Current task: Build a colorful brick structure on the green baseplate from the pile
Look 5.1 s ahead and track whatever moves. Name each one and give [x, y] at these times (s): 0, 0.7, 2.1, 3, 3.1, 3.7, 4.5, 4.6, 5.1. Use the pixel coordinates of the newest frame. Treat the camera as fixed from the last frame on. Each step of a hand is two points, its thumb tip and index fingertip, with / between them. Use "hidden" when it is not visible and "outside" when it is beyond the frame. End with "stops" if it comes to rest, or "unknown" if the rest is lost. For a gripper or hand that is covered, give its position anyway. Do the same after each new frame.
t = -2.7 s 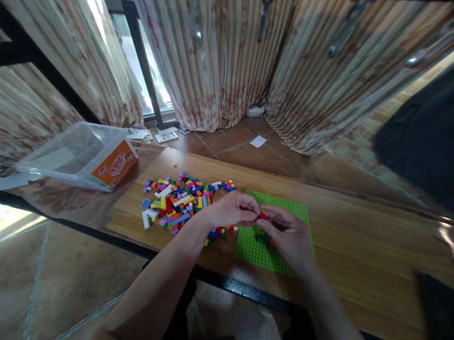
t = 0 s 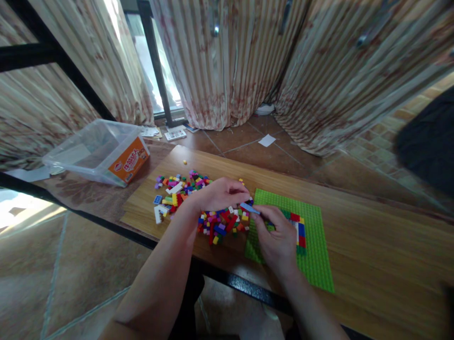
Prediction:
long light blue brick: [249, 208] [258, 208] [283, 218] stops
left hand: [248, 200]/[249, 205] [254, 211]/[252, 215] [265, 211]/[268, 213] [270, 216]/[274, 216] [269, 212]/[273, 210] [276, 211]/[279, 210] stops
right hand: [256, 214]/[249, 210] [266, 213]/[262, 210] [293, 220]/[290, 219] [291, 218]/[292, 212] [293, 217]/[293, 210] [292, 218]/[291, 211] [291, 217]/[290, 212] [291, 217]/[289, 212] [295, 215]/[291, 210]

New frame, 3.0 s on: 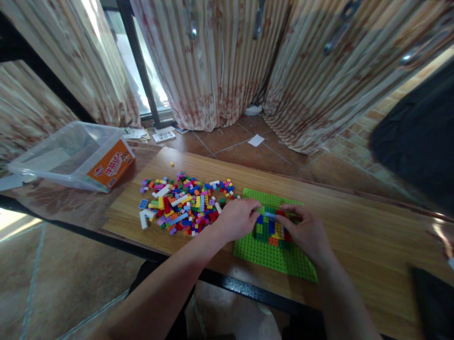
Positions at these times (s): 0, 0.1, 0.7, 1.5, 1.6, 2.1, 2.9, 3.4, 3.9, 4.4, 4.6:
small purple brick: hidden hidden hidden hidden hidden hidden hidden hidden hidden [236, 197] [255, 200]
left hand: [257, 214]/[261, 214] [256, 211]/[260, 209] [263, 209]/[266, 208] [263, 210]/[266, 209] [263, 210]/[266, 209] [262, 210]/[266, 209] [258, 205]/[261, 203] [203, 199]/[212, 200] [211, 204]/[214, 206] [239, 200]/[236, 202] [258, 206]/[257, 204]
right hand: [277, 215]/[278, 209] [279, 214]/[279, 208] [278, 215]/[277, 208] [277, 215]/[276, 209] [276, 215]/[275, 209] [280, 213]/[277, 208] [279, 214]/[275, 210] [283, 209]/[279, 208] [315, 201]/[311, 201] [306, 199]/[301, 197] [279, 210]/[276, 200]

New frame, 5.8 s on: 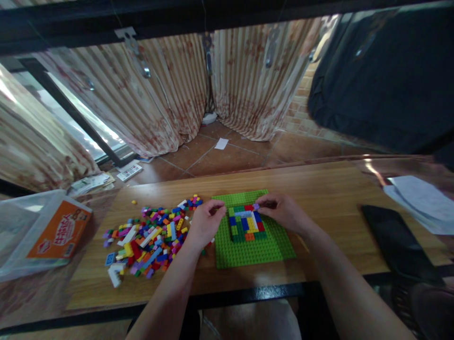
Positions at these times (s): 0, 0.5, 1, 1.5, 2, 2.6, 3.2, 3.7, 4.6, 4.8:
left hand: [226, 209]/[227, 206] [226, 210]/[227, 207] [226, 210]/[228, 207] [226, 210]/[228, 208] [227, 210]/[230, 209] [188, 204]/[194, 205] [170, 237]/[177, 226] [174, 237]/[175, 231] [231, 214]/[235, 213] [233, 213]/[236, 208]
right hand: [257, 209]/[254, 207] [256, 211]/[252, 207] [254, 205]/[250, 208] [253, 205]/[250, 209] [253, 205]/[251, 210] [257, 201]/[255, 205] [257, 202]/[258, 204] [257, 202]/[258, 204] [236, 218]/[232, 214] [242, 216]/[239, 212]

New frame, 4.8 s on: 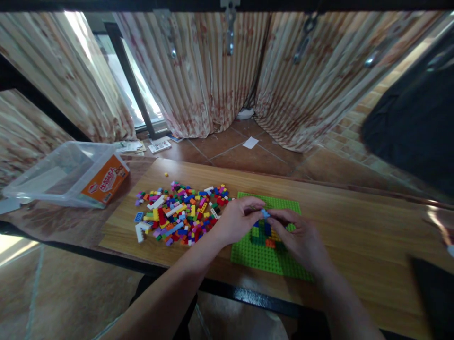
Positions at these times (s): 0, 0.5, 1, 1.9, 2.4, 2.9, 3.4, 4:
short light blue brick: [265, 214] [288, 214] [287, 224] [285, 236] [283, 232] [284, 235] [281, 231] [262, 229]
left hand: [262, 213]/[266, 209] [253, 209]/[258, 207] [252, 211]/[257, 210] [255, 214]/[259, 215] [254, 215]/[259, 217] [254, 215]/[258, 218] [254, 216]/[257, 218] [246, 208]/[251, 210]
right hand: [271, 219]/[267, 214] [293, 220]/[289, 216] [290, 229]/[287, 223] [288, 241]/[281, 226] [279, 238]/[278, 226] [284, 247]/[278, 226] [283, 243]/[277, 223] [262, 240]/[259, 220]

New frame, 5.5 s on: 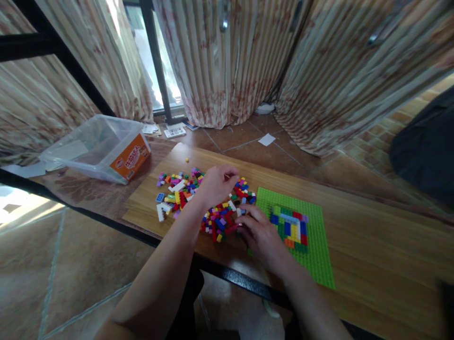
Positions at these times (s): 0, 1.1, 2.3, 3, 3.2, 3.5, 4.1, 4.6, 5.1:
long red brick: [233, 228] [301, 216] [296, 223] [298, 222] stops
left hand: [237, 177]/[241, 179] [272, 206]/[276, 204] [289, 222]/[288, 223] stops
right hand: [242, 227]/[234, 227] [310, 222]/[305, 218] [306, 225]/[300, 225] [309, 224]/[303, 222] [308, 224]/[302, 222] [307, 224]/[302, 222] [308, 225]/[306, 222] [309, 227]/[305, 225] [309, 227]/[304, 225]

